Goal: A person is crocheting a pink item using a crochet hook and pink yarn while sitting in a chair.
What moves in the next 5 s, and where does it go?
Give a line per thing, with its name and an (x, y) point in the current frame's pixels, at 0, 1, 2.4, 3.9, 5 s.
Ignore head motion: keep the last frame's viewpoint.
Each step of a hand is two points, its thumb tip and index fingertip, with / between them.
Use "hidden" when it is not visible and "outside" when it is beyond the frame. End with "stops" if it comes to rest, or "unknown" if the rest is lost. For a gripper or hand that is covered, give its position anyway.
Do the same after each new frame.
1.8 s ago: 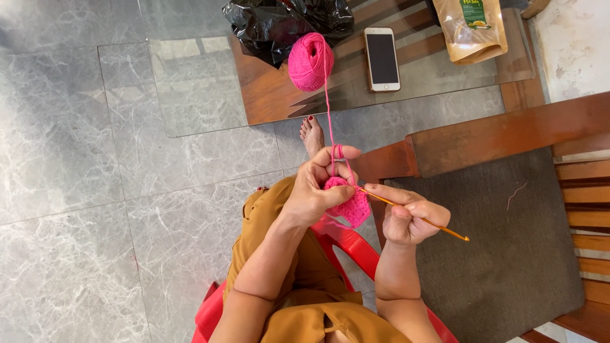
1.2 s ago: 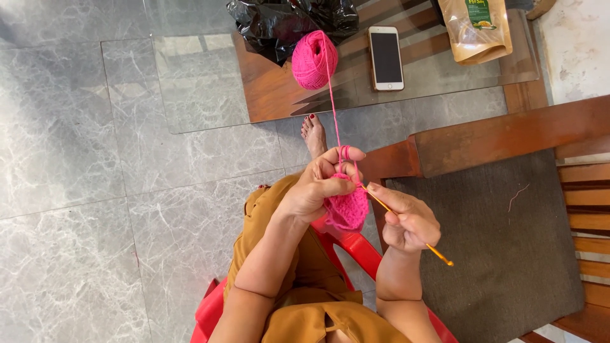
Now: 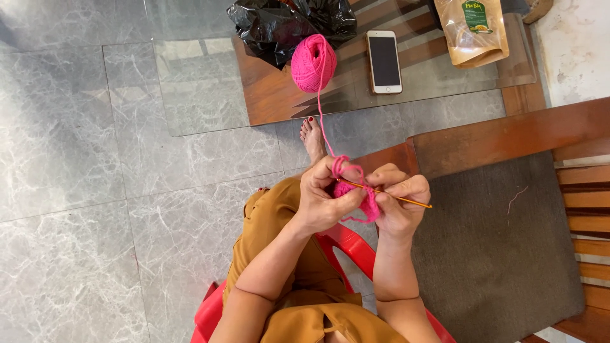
orange crochet hook: (385, 193) (378, 199) (420, 206) (375, 196) (420, 223)
pink crocheted piece: (358, 200) (348, 194) (356, 212) (347, 192) (354, 215)
left hand: (364, 190)/(357, 173) (366, 187)/(314, 127) (360, 201)/(341, 127) (370, 187)/(334, 127) (364, 200)/(351, 138)
right hand: (376, 199)/(391, 193) (360, 192)/(373, 204) (420, 208)/(421, 211) (357, 193)/(370, 204) (415, 223)/(425, 219)

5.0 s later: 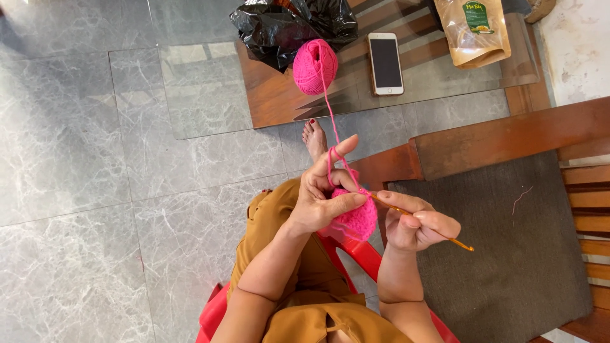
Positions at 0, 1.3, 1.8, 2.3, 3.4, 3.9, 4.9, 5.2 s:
orange crochet hook: (420, 222) (407, 197) (398, 177) (410, 191) (414, 203) (393, 188) (423, 193) (426, 199)
pink crocheted piece: (355, 214) (350, 225) (368, 196) (382, 206) (376, 190) (365, 187) (359, 198) (358, 196)
left hand: (364, 200)/(351, 139) (366, 221)/(374, 180) (380, 201)/(371, 155) (344, 176)/(339, 128) (389, 190)/(341, 131) (383, 187)/(333, 135) (366, 198)/(357, 137) (367, 192)/(356, 134)
right hand: (415, 222)/(425, 219) (412, 195)/(414, 193) (399, 174)/(402, 175) (417, 186)/(415, 184) (408, 203)/(417, 208) (385, 185)/(396, 196) (426, 188)/(432, 194) (424, 193)/(432, 204)

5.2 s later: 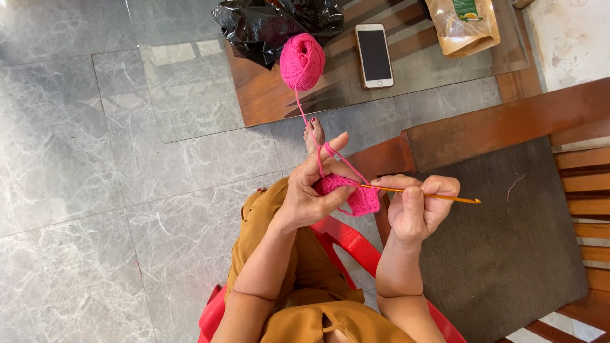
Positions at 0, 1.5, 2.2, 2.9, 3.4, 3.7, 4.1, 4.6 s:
orange crochet hook: (418, 193) (408, 194) (390, 181) (388, 190) (409, 203) (398, 215) (407, 202) (411, 204)
pink crocheted piece: (350, 194) (343, 190) (362, 195) (353, 196) (346, 198) (339, 198) (338, 211) (343, 214)
left hand: (358, 190)/(344, 131) (350, 184)/(332, 127) (364, 194)/(346, 132) (358, 188)/(341, 134) (353, 189)/(337, 136) (346, 186)/(340, 145) (345, 198)/(356, 164) (345, 202)/(364, 178)
right hand: (417, 188)/(425, 199) (411, 194)/(415, 201) (396, 178)/(406, 179) (388, 187)/(374, 186) (409, 201)/(412, 207) (386, 208)/(393, 217) (398, 199)/(409, 209) (395, 197)/(408, 214)

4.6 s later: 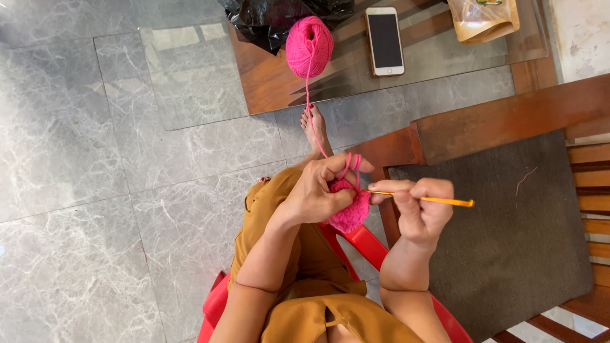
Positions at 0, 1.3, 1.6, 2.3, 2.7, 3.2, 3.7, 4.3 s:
orange crochet hook: (417, 197) (399, 183) (397, 182) (408, 182) (420, 190) (425, 202) (428, 198) (430, 194)
pink crocheted piece: (347, 207) (369, 194) (366, 192) (368, 194) (357, 191) (360, 197) stops
left hand: (350, 194)/(370, 169) (373, 190)/(348, 129) (377, 186)/(367, 152) (366, 177)/(351, 132) (355, 174)/(348, 153) (361, 179)/(356, 142) (358, 187)/(359, 158) (360, 189)/(359, 160)
right hand: (401, 190)/(414, 207) (404, 182)/(409, 186) (395, 185)/(407, 188) (411, 179)/(402, 189) (426, 192)/(422, 198) (423, 205)/(423, 205) (433, 202)/(434, 202) (439, 195)/(437, 198)

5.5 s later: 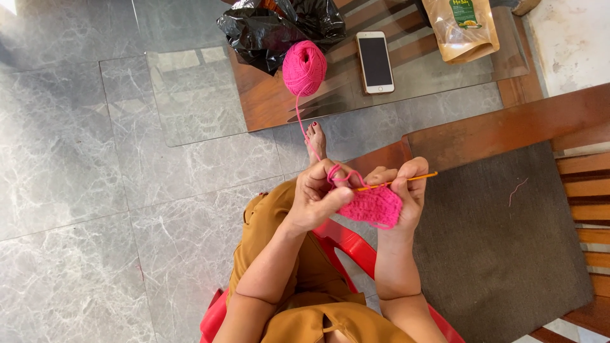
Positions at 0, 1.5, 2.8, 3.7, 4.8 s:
orange crochet hook: (395, 182) (397, 189) (381, 196) (395, 219) (412, 213)
pink crocheted piece: (370, 205) (360, 199) (354, 203) (347, 204) (339, 210)
left hand: (356, 195)/(349, 188) (369, 198)/(354, 144) (357, 187)/(352, 151) (350, 185)/(338, 153) (355, 208)/(357, 171)
right hand: (400, 180)/(405, 181) (400, 186)/(407, 186) (373, 194)/(372, 200) (397, 222)/(405, 220) (404, 212)/(412, 216)

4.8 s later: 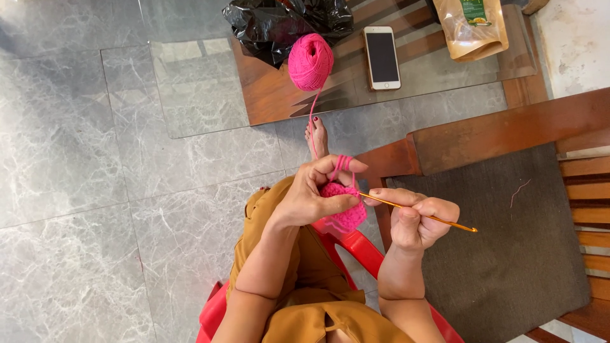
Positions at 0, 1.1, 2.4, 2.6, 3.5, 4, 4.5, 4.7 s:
orange crochet hook: (417, 212) (382, 173) (411, 176) (397, 171) (417, 187) (413, 206) (384, 198) (406, 201)
pink crocheted piece: (343, 207) (360, 189) (372, 184) (366, 186) (353, 199) (350, 189) stops
left hand: (359, 205)/(363, 168) (372, 183)/(347, 146) (375, 193)/(319, 118) (371, 191)/(325, 118) (362, 198)/(346, 131) (366, 177)/(339, 130) (366, 184)/(333, 124) (358, 192)/(334, 125)
right hand: (410, 211)/(417, 214) (387, 169)/(392, 171) (420, 180)/(420, 181) (412, 166)/(408, 166) (421, 184)/(422, 188) (405, 202)/(411, 208) (376, 199)/(380, 204) (405, 201)/(411, 205)

